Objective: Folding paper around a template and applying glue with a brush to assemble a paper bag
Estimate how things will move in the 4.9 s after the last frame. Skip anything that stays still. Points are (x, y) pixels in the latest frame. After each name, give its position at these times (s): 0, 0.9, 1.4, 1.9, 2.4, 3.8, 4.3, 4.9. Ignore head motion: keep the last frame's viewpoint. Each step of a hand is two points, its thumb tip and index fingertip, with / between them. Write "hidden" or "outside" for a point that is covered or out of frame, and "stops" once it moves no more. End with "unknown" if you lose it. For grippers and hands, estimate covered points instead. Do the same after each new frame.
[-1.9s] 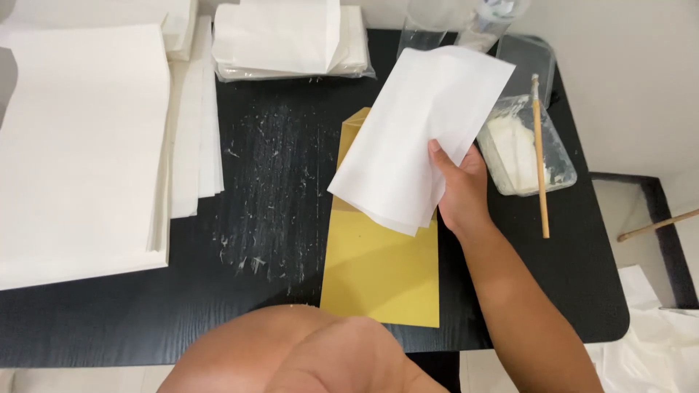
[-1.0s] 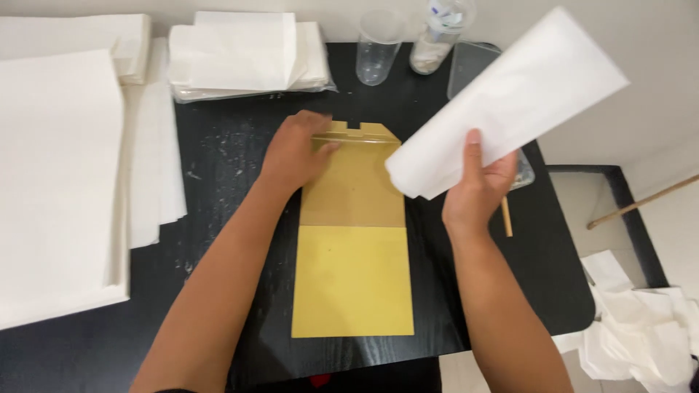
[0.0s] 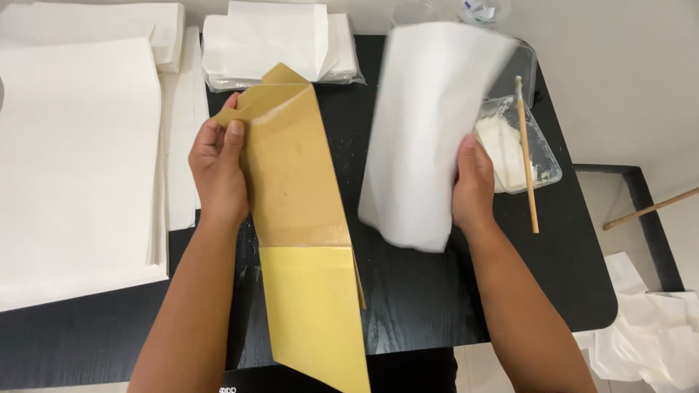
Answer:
white paper sheet: (424, 136) (402, 199) (393, 205) (385, 208) (409, 158) (433, 140) (315, 154) (352, 160)
yellow cardboard template: (304, 229) (297, 221) (289, 196) (289, 215) (311, 211) (358, 195) (381, 155) (362, 213)
left hand: (237, 119)/(239, 115) (204, 117)/(205, 104) (163, 92)/(154, 64) (181, 106)/(178, 89) (219, 93)/(220, 72) (297, 98)/(299, 90) (308, 165)/(280, 126) (294, 163)/(275, 124)
right hand: (468, 135)/(442, 147) (446, 156)/(459, 134) (414, 195)/(430, 175) (403, 241)/(396, 181) (375, 192)/(356, 172) (390, 173)/(383, 151) (408, 137)/(411, 123) (382, 190)/(402, 136)

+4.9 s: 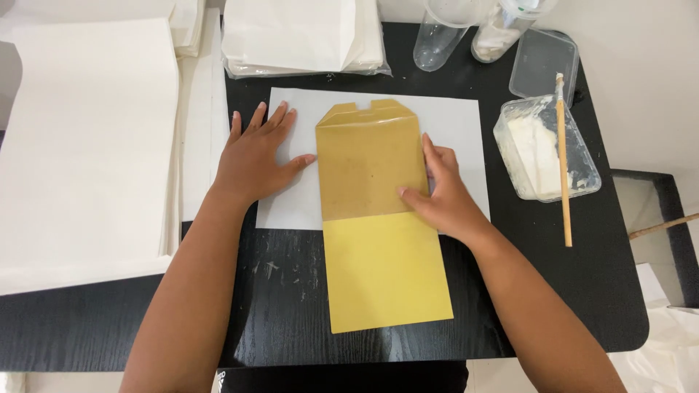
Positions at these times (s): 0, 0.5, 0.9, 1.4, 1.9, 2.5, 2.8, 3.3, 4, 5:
left hand: (311, 158)/(293, 116) (311, 146)/(288, 119) (322, 142)/(324, 133) (330, 117)/(331, 121) (334, 126)/(331, 130) (335, 126)/(337, 129) (337, 126)/(339, 128) (336, 130)/(336, 132) (334, 128)/(340, 129) (374, 167)/(369, 135)
right hand: (401, 191)/(426, 135) (418, 161)/(414, 134) (426, 161)/(415, 136) (428, 159)/(412, 133) (430, 155)/(418, 129) (419, 160)/(418, 128) (419, 159)/(419, 127) (418, 161)/(419, 127) (418, 160)/(420, 127) (435, 151)/(442, 117)

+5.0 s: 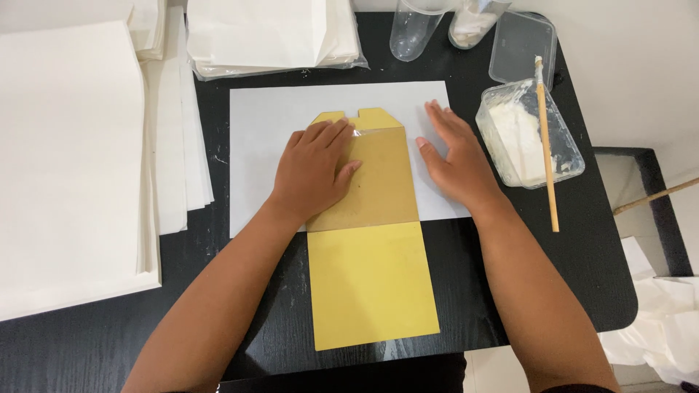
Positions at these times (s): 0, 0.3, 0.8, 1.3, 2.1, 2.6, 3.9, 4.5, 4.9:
white paper sheet: (344, 157) (344, 157) (344, 157) (343, 156) (343, 155) (337, 155) (338, 155) (330, 156) (332, 156)
left hand: (358, 163)/(350, 130) (362, 173)/(353, 130) (364, 172)/(353, 130) (365, 172)/(352, 129) (362, 173)/(352, 129) (363, 174)/(351, 130) (360, 176)/(350, 131) (361, 175)/(348, 130) (347, 175)/(348, 126)
right hand: (419, 142)/(425, 106) (419, 149)/(429, 113) (417, 149)/(427, 117) (417, 149)/(427, 118) (412, 155)/(424, 119) (420, 152)/(436, 107) (436, 164)/(449, 132) (391, 156)/(393, 157) (362, 164)/(366, 166)

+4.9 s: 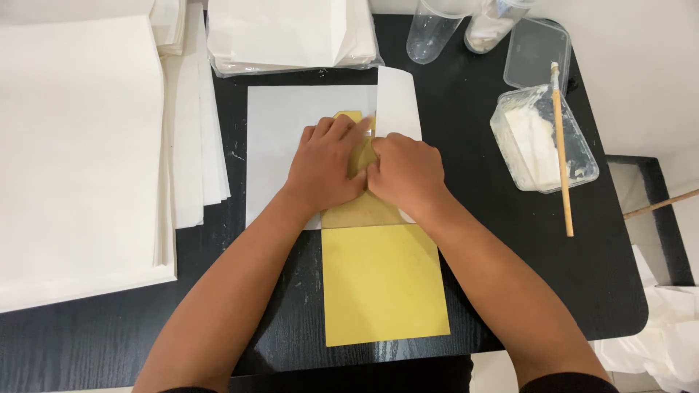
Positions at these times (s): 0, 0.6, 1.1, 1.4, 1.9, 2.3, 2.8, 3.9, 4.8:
left hand: (363, 175)/(366, 126) (378, 168)/(376, 138) (374, 177)/(372, 137) (373, 178)/(386, 128) (418, 135)/(421, 104) (413, 162)/(426, 131) (427, 146)/(424, 100) (393, 212)/(391, 161) (380, 197)/(375, 169)
right hand: (379, 164)/(382, 167) (397, 186)/(387, 171) (419, 217)/(418, 172) (419, 216)/(412, 174) (420, 216)/(411, 174) (421, 218)/(413, 174) (422, 218)/(415, 175) (405, 124)/(401, 100) (374, 135)/(372, 105)

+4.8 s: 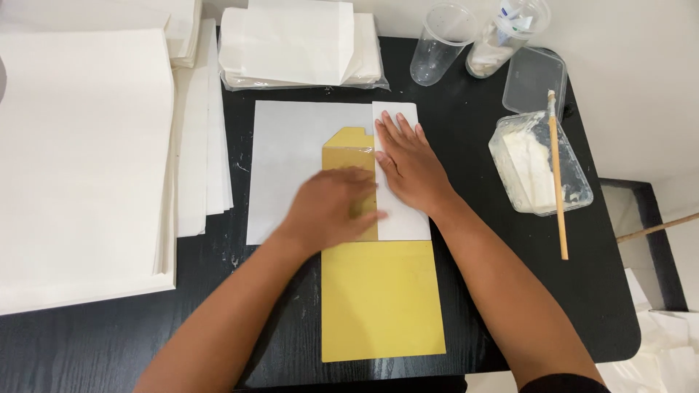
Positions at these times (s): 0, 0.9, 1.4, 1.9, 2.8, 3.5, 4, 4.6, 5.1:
white paper sheet: (360, 170) (356, 171) (359, 172) (380, 175) (376, 171) (375, 171) (383, 177) (405, 201) (404, 201)
yellow cardboard template: (378, 239) (378, 239) (378, 239) (378, 239) (378, 239) (380, 241) (390, 249) (417, 278) (420, 277)
left hand: (380, 213)/(376, 186) (296, 152)/(276, 100) (275, 162)/(271, 172) (359, 144)/(351, 164) (375, 202)/(381, 182) (381, 193)/(373, 146) (395, 205)/(382, 152) (416, 230)/(400, 176) (417, 228)/(401, 174)
right hand: (376, 153)/(375, 123) (371, 156)/(375, 124) (371, 157)/(376, 124) (372, 158)/(375, 126) (392, 158)/(386, 115) (395, 150)/(393, 118) (399, 157)/(401, 125) (423, 176)/(427, 142) (407, 186)/(407, 152)

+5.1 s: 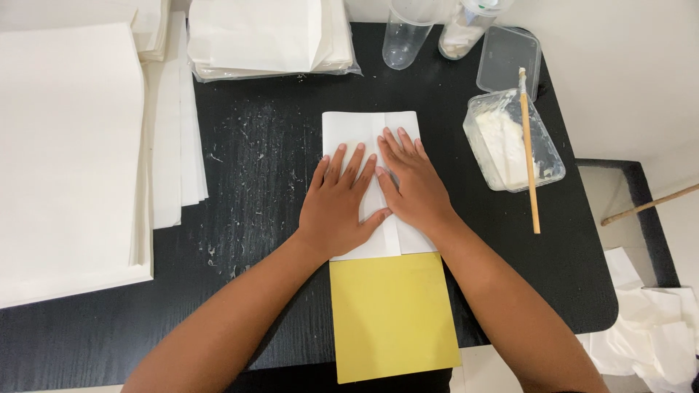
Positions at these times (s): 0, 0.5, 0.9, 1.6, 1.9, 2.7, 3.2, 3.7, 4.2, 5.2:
white paper sheet: (377, 183) (378, 184) (377, 185) (377, 185) (378, 184) (378, 175) (379, 175) (377, 173) (377, 171) (359, 173)
left hand: (390, 210)/(374, 158) (359, 153)/(339, 117) (354, 205)/(331, 154) (353, 183)/(331, 131) (352, 211)/(332, 159) (354, 235)/(337, 182) (352, 184)/(337, 137) (374, 215)/(352, 173) (367, 195)/(353, 145) (266, 175)/(264, 145)
right hand: (381, 170)/(380, 136) (379, 167)/(376, 138) (382, 167)/(373, 139) (382, 166)/(374, 140) (382, 167)/(375, 140) (370, 172)/(372, 136) (371, 173)/(372, 137) (373, 168)/(371, 136) (390, 152)/(386, 117) (372, 166)/(377, 130)

